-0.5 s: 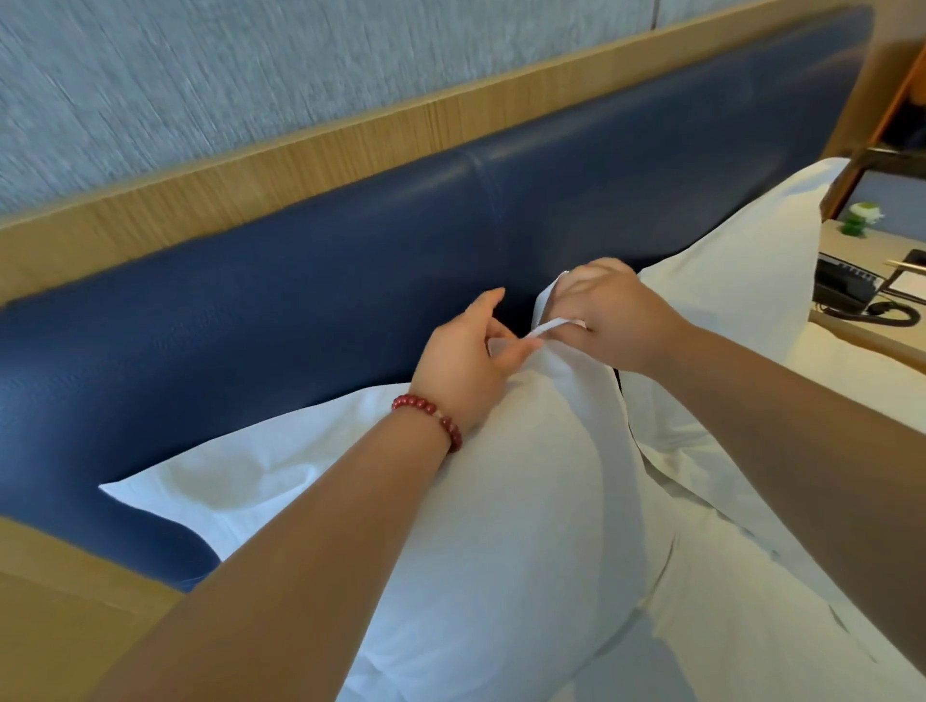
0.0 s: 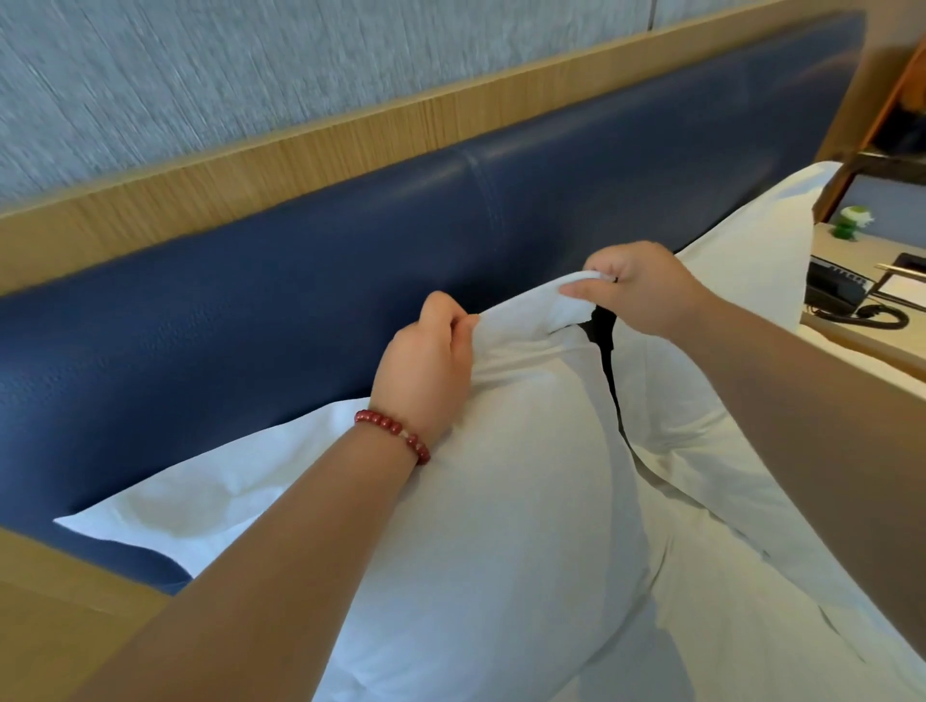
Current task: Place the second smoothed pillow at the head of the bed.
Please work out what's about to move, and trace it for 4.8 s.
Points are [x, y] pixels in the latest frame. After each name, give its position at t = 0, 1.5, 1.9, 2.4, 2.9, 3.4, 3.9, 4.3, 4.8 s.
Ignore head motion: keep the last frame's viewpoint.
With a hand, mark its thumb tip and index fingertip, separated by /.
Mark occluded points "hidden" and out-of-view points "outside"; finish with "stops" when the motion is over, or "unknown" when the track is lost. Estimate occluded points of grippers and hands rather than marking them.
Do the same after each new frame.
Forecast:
white pillow with flanged pillowcase: [463, 514] [416, 532] [414, 529] [406, 527] [401, 503] [392, 488] [414, 461] stops
left hand: [467, 311]/[453, 332] [571, 399]/[564, 342] [569, 405]/[560, 355] [572, 404]/[564, 361] [620, 465]/[599, 414] [611, 500]/[584, 495] [623, 468]/[606, 477] [628, 476]/[621, 473] [606, 654]/[612, 585]
right hand: [564, 284]/[612, 299] [595, 366]/[595, 394] [597, 420]/[605, 448] [653, 470]/[669, 500] [751, 580]/[765, 597] [747, 593]/[759, 638] [763, 578]/[773, 630] [766, 583]/[798, 605] outside/[718, 701]

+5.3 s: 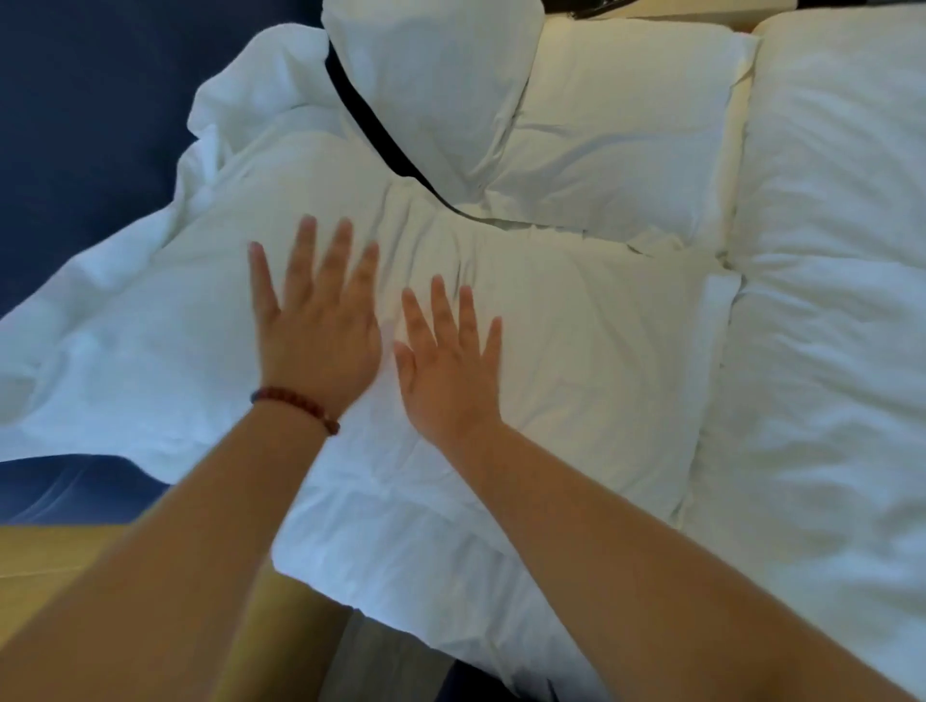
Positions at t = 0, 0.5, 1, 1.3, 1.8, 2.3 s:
left hand: [362, 304]/[360, 248] [374, 318]/[356, 257] [449, 392]/[439, 337] [467, 406]/[465, 353] [486, 430]/[478, 374] [481, 612]/[447, 549]
right hand: [398, 345]/[408, 294] [449, 397]/[464, 354] [573, 447]/[608, 406] [599, 450]/[636, 413] [639, 493]/[677, 453] [611, 594]/[623, 518]

